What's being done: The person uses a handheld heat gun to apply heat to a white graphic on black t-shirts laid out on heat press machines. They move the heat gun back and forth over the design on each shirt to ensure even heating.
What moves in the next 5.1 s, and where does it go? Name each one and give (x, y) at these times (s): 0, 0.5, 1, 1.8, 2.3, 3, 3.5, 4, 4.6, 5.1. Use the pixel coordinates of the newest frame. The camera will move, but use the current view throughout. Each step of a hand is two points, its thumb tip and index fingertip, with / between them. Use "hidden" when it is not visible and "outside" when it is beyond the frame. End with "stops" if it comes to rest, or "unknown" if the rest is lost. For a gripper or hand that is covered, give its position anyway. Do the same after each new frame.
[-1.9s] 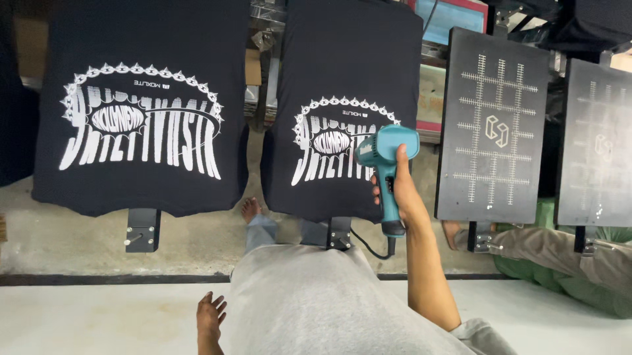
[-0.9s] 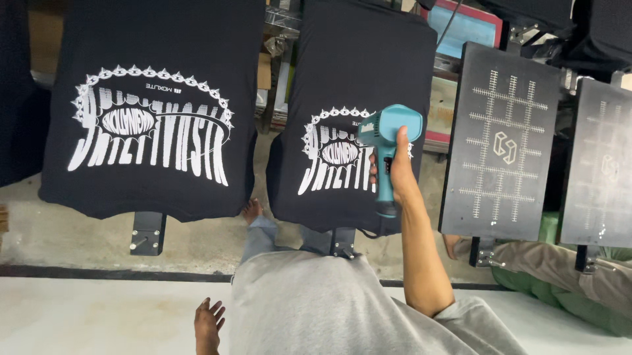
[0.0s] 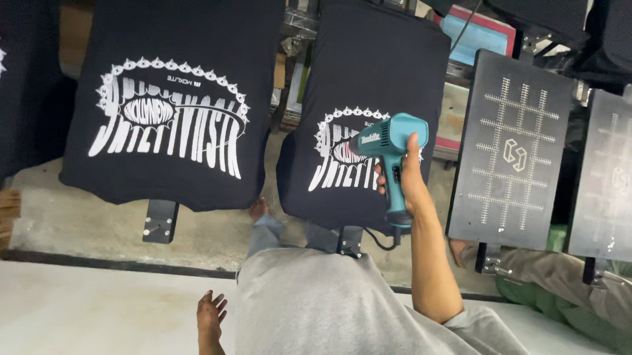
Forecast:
teal Makita heat gun with black cord: (394, 149) (386, 158) (379, 163) (393, 142) (380, 138) (357, 128) (386, 116) (457, 158) (357, 172) (381, 120)
left hand: (209, 299)/(213, 296) (211, 305)/(215, 302) (217, 304)/(220, 302) (219, 313)/(223, 310) (216, 309)/(221, 307) (218, 310)/(223, 309) (221, 313)/(225, 310) (206, 291)/(209, 290) (368, 196)/(354, 179) (395, 135)/(389, 143)
right hand: (415, 141)/(377, 162) (409, 148)/(371, 170) (403, 153)/(363, 177) (416, 135)/(377, 153) (404, 132)/(363, 148) (380, 118)/(342, 138) (416, 108)/(375, 127) (477, 165)/(436, 158) (430, 232)/(378, 166) (497, 238)/(473, 240)

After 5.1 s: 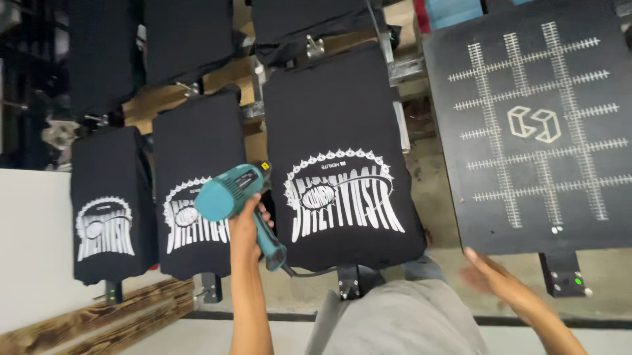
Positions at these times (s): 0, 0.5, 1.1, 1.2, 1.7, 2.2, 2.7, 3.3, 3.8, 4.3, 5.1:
teal Makita heat gun with black cord: (240, 200) (274, 192) (302, 173) (307, 170) (356, 170) (378, 181) (372, 174) (358, 164) (345, 160) (335, 159) (317, 162)
left hand: (263, 204)/(265, 210) (290, 193)/(286, 201) (322, 180)/(319, 187) (329, 178)/(326, 187) (376, 185)/(369, 194) (395, 203)/(386, 210) (391, 194)/(382, 200) (378, 181)/(372, 189) (366, 176)/(361, 182) (356, 173)/(352, 181) (338, 174)/(335, 182)
right hand: (472, 261)/(467, 265) (469, 323)/(480, 328) (415, 258)/(426, 239) (417, 260)/(428, 240) (416, 271)/(429, 249) (423, 274)/(436, 254) (423, 271)/(434, 252) (420, 266)/(431, 248) (417, 263)/(429, 247) (414, 263)/(425, 246) (410, 262)/(421, 244)

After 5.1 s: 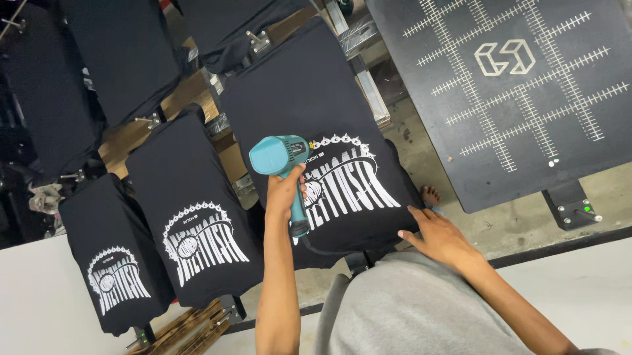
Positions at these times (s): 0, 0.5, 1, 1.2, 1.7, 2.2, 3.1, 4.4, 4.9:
teal Makita heat gun with black cord: (280, 165) (272, 171) (265, 178) (261, 181) (251, 192) (245, 202) (241, 213) (256, 246) (315, 199)
left hand: (306, 170)/(305, 179) (297, 173)/(298, 186) (289, 179)/(289, 191) (285, 182)/(286, 194) (274, 188)/(277, 203) (267, 197)/(270, 209) (262, 207)/(267, 220) (282, 246)/(284, 255) (318, 257)/(301, 215)
right hand: (402, 237)/(410, 214) (397, 237)/(406, 214) (393, 238)/(402, 214) (391, 237)/(400, 214) (389, 239)/(397, 215) (386, 240)/(393, 215) (383, 241)/(390, 215) (336, 253)/(347, 223) (292, 212)/(324, 197)

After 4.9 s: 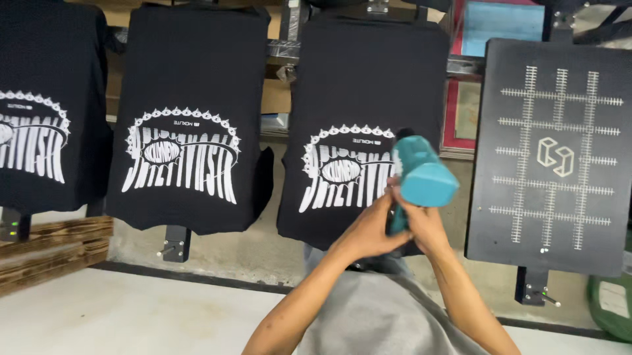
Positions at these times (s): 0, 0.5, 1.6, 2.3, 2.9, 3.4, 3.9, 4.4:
teal Makita heat gun with black cord: (418, 180) (385, 175) (388, 144) (373, 140) (370, 140) (380, 140) (366, 137) (373, 140)
left hand: (408, 237)/(399, 188) (337, 211)/(317, 178) (308, 227)/(309, 200) (304, 220)/(304, 200) (303, 222)/(304, 201) (304, 224)/(305, 202) stops
right hand: (380, 181)/(399, 183) (409, 181)/(366, 186) (409, 145)/(367, 159) (400, 138)/(356, 157) (399, 136)/(355, 156) (409, 137)/(364, 156) (394, 135)/(351, 157) (398, 136)/(357, 159)

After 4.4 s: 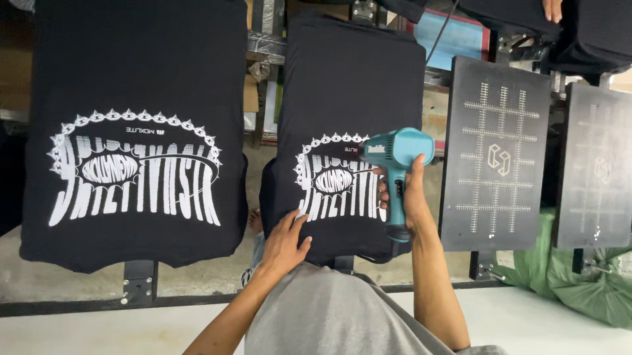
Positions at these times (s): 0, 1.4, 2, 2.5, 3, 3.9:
teal Makita heat gun with black cord: (398, 162) (399, 257) (360, 252) (347, 241) (338, 239) (341, 237)
left hand: (309, 245)/(307, 222) (301, 280)/(288, 261) (282, 320)/(262, 311) (282, 284)/(259, 276) (274, 291)/(251, 284) (264, 298)/(242, 293)
right hand: (431, 162)/(375, 178) (428, 269)/(378, 275) (376, 246)/(349, 268) (362, 230)/(339, 260) (353, 233)/(331, 259) (359, 233)/(333, 255)

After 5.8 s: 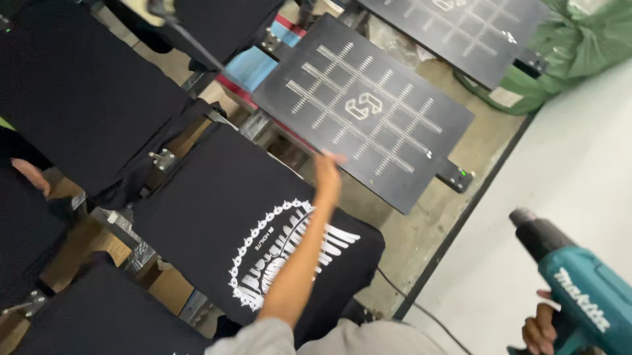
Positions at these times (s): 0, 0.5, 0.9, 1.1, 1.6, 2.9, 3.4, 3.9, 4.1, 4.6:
teal Makita heat gun with black cord: (583, 291) outside outside outside outside outside outside outside outside outside
left hand: (323, 158)/(344, 164) (433, 348)/outside outside outside outside outside outside outside outside outside
right hand: (573, 314)/(541, 296) outside unknown

